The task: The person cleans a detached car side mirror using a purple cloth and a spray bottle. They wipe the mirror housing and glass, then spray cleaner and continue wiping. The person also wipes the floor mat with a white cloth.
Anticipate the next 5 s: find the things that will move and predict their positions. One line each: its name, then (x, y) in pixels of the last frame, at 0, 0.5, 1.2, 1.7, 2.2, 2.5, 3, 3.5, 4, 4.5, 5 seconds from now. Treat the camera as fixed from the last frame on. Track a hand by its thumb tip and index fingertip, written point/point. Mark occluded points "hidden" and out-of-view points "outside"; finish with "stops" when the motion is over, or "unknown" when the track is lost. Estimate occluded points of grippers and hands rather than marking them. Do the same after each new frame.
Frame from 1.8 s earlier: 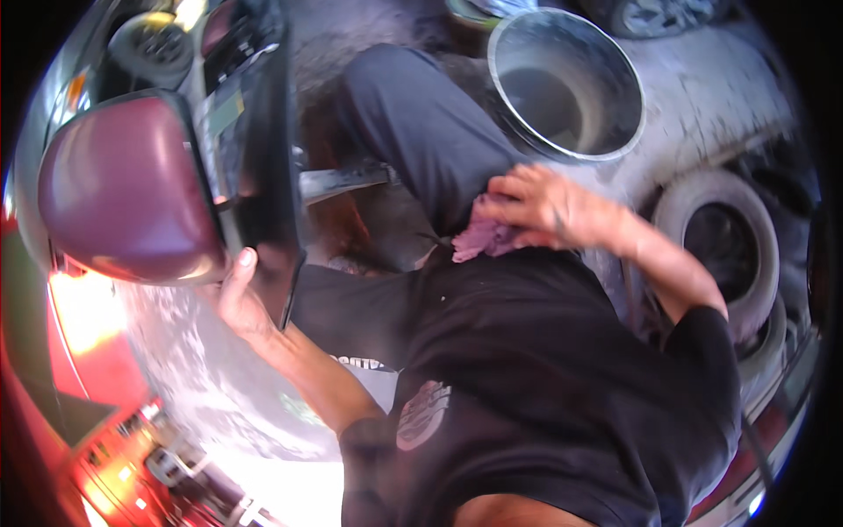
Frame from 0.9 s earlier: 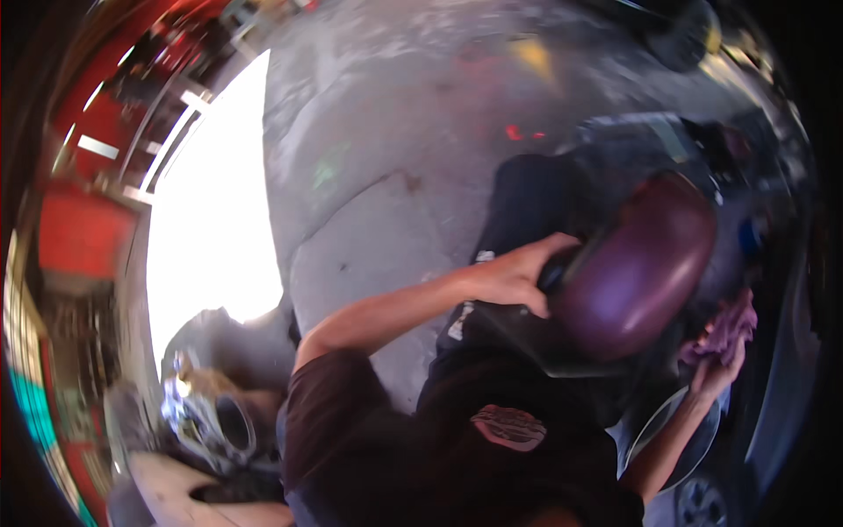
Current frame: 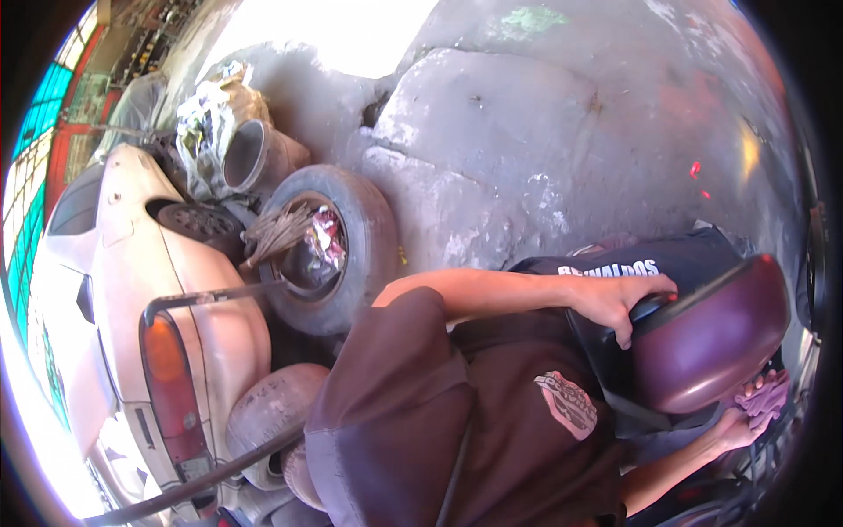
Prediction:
maroon car side mirror: (701, 343) (575, 132) (339, 222) (329, 232) (332, 227) (334, 223) (332, 222) (347, 217) hidden hidden hidden
purple cloth: (765, 398) (795, 318) (777, 272) (772, 272) (766, 279) (766, 281) (762, 285) (747, 299) (755, 337) (737, 415) (689, 406)
left hand: (624, 345)/(676, 288) (562, 229)/(544, 160) (375, 231)/(378, 229) (352, 233)/(357, 228) (351, 226)/(358, 221) (349, 222)/(360, 220) (340, 220)/(355, 223) (385, 215)/(397, 224) (479, 235)/(469, 238) (743, 216)/(742, 205) (781, 359)/(768, 332)

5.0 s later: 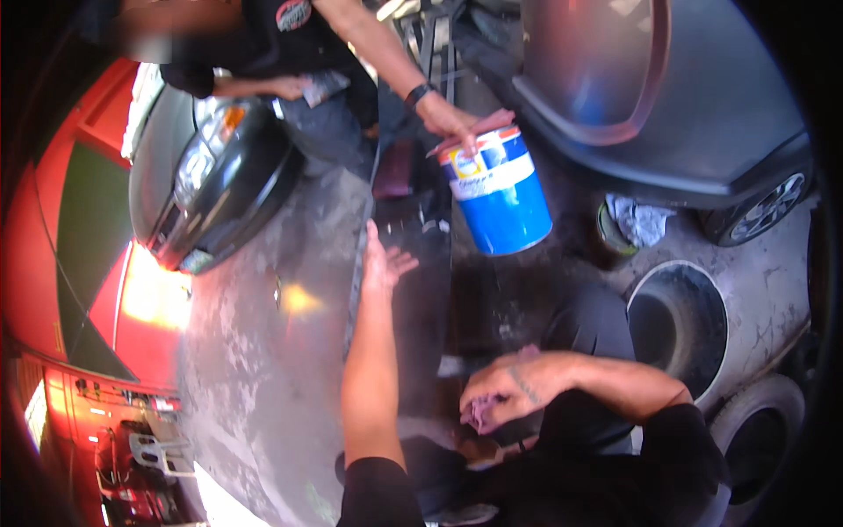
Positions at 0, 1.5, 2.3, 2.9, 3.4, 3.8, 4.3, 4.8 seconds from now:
maroon car side mirror: (394, 173) (340, 341) (366, 345) (370, 318) (367, 345) (362, 326) (366, 338) (375, 331)
purple cloth: (485, 408) (451, 373) (368, 285) (354, 324) (367, 281) (349, 348) (328, 385) (348, 377)
left hand: (371, 220)/(379, 239) (347, 391)/(324, 371) (390, 381)/(341, 367) (391, 382)/(344, 371) (374, 379)/(343, 374) (352, 379)/(338, 367) (351, 383)/(344, 364) (349, 382)/(354, 363)
right hand: (490, 421)/(467, 413) (447, 343)/(417, 335) (364, 299)/(355, 284) (355, 341)/(347, 327) (359, 280)/(361, 272) (359, 359)/(337, 348) (321, 377)/(313, 351) (358, 381)/(354, 363)

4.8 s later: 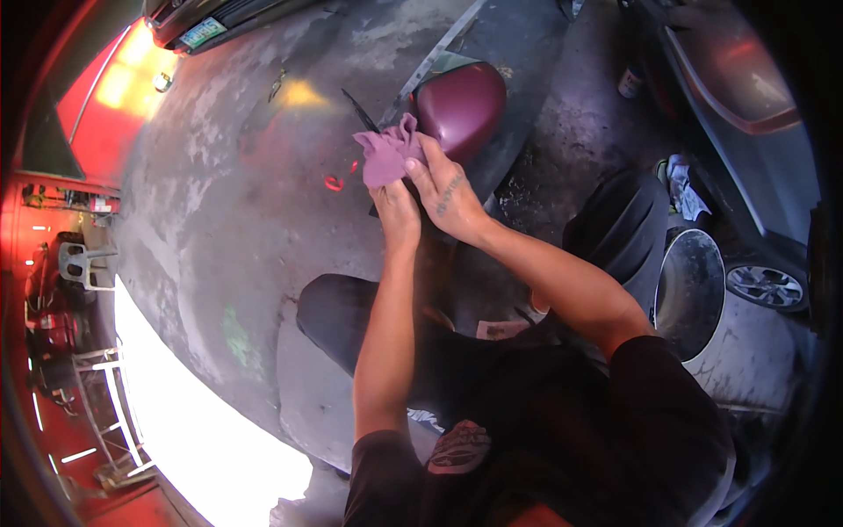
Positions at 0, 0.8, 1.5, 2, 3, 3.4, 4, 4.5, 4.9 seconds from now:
maroon car side mirror: (452, 113) (447, 108) (451, 119) (463, 109) (455, 129) (460, 132) (445, 127) (445, 122) (452, 120)
purple cloth: (390, 152) (382, 146) (359, 139) (467, 126) (414, 204) (432, 193) (442, 198) (483, 169) (496, 125)
left hand: (380, 163)/(385, 149) (390, 167)/(380, 152) (397, 167)/(376, 146) (377, 146)/(382, 135) (368, 141)/(379, 132) (389, 140)/(376, 128) (376, 117)/(361, 116) (387, 127)/(362, 112) (426, 167)/(366, 125)
right hand: (407, 159)/(404, 138) (411, 157)/(405, 139) (365, 155)/(362, 125) (415, 166)/(414, 149) (429, 228)/(419, 199) (445, 223)/(440, 186) (446, 220)/(447, 190) (493, 170)/(492, 144) (502, 136)/(510, 108)

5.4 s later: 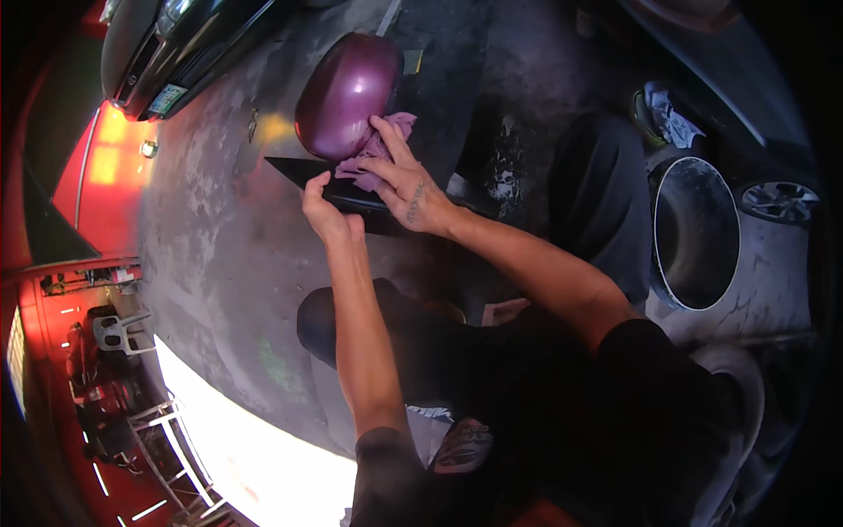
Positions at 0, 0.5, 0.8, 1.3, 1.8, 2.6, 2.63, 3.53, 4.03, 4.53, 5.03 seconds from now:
maroon car side mirror: (348, 112) (323, 125) (320, 123) (300, 117) (245, 146) (236, 150) (236, 151) (229, 158) (232, 155) (279, 129) (306, 102)
purple cloth: (375, 155) (353, 155) (352, 46) outside (381, 138) (310, 189) (316, 183) (316, 139) (263, 136) (332, 128) (277, 195)
left hand: (322, 174)/(322, 160) (303, 196)/(312, 177) (305, 197)/(316, 173) (307, 217)/(313, 173) (279, 236)/(281, 197) (276, 247)/(270, 203) (276, 249)/(270, 203) (278, 240)/(283, 199) (284, 245)/(287, 200) (303, 233)/(308, 196) (312, 225)/(295, 193)
right hand: (380, 187)/(357, 168) (376, 159)/(336, 122) (357, 69)/(327, 26) (291, 14)/outside (390, 132)/(363, 108) (293, 161)/(288, 156) (296, 156)/(294, 155) (314, 191)/(281, 159) (269, 172)/(244, 91) (309, 77)/(303, 71) (316, 204)/(275, 189)

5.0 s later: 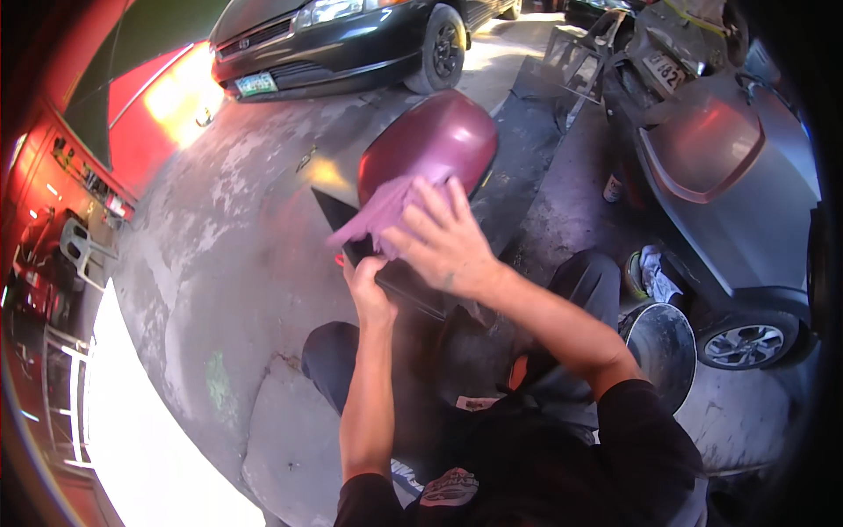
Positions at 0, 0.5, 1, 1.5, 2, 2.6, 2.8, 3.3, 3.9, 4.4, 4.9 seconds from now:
maroon car side mirror: (424, 165) (464, 200) (480, 227) (447, 229) (431, 259) (440, 262) (440, 281) (443, 306) (427, 307) (421, 318) (430, 320)
purple cloth: (386, 215) (455, 196) (546, 197) (524, 263) (507, 256) (430, 241) (422, 209) (437, 263) (461, 222) (493, 257) (428, 232)
left hand: (379, 257)/(371, 227) (411, 273)/(360, 222) (424, 290)/(376, 237) (362, 225)/(312, 194) (353, 227)/(379, 217) (362, 228)/(393, 213) (366, 230)/(399, 215) (393, 248)/(429, 234) (364, 262)/(402, 242) (364, 272)/(405, 249) (374, 273)/(405, 256)
right hand: (408, 239)/(390, 209) (415, 238)/(409, 223) (526, 161)/(509, 170) (533, 261)/(527, 220) (514, 245)/(505, 225) (402, 312)/(391, 290) (399, 273)/(382, 265) (422, 253)/(399, 244) (466, 243)/(447, 235) (488, 230)/(485, 235) (428, 252)/(435, 245)

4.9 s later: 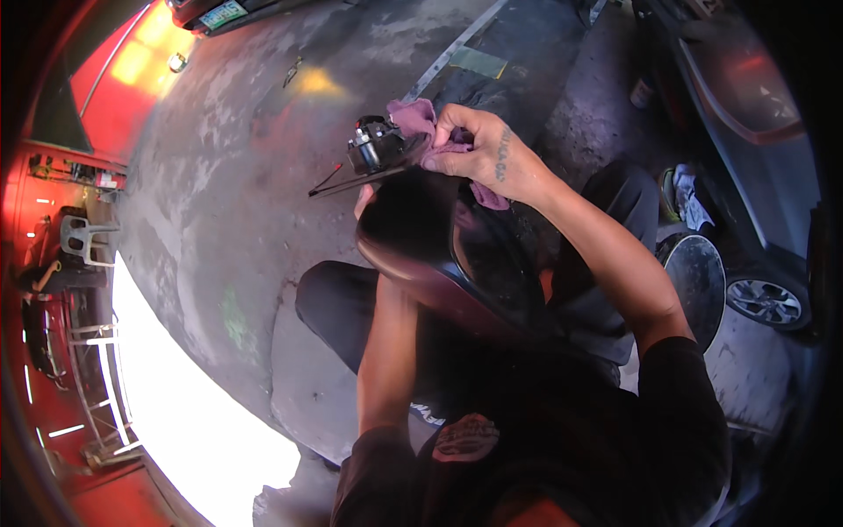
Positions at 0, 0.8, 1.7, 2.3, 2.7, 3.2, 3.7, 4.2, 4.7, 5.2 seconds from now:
maroon car side mirror: (441, 244) (455, 243) (421, 230) (405, 228) (428, 202) (470, 204) (452, 238) (440, 244) (436, 243) (425, 239)
purple cloth: (432, 136) (394, 165) (458, 158) (492, 216) (524, 174) (551, 143) (528, 213) (504, 227) (503, 233) (498, 222)
left hand: (369, 191)/(405, 167) (406, 177)/(445, 159) (356, 190)/(383, 165) (314, 197)/(344, 163) (324, 189)/(350, 158) (374, 179)/(400, 170) (355, 189)/(399, 167) (351, 188)/(412, 155) (359, 189)/(416, 154) (340, 198)/(388, 159)
right hand: (434, 160)/(441, 152) (462, 156)/(423, 150) (470, 201)/(451, 182) (502, 234)/(484, 212) (515, 199)/(502, 181) (544, 165)/(533, 158) (510, 228)/(501, 235) (485, 244)/(472, 240) (480, 248)/(469, 250) (523, 258)/(492, 218)

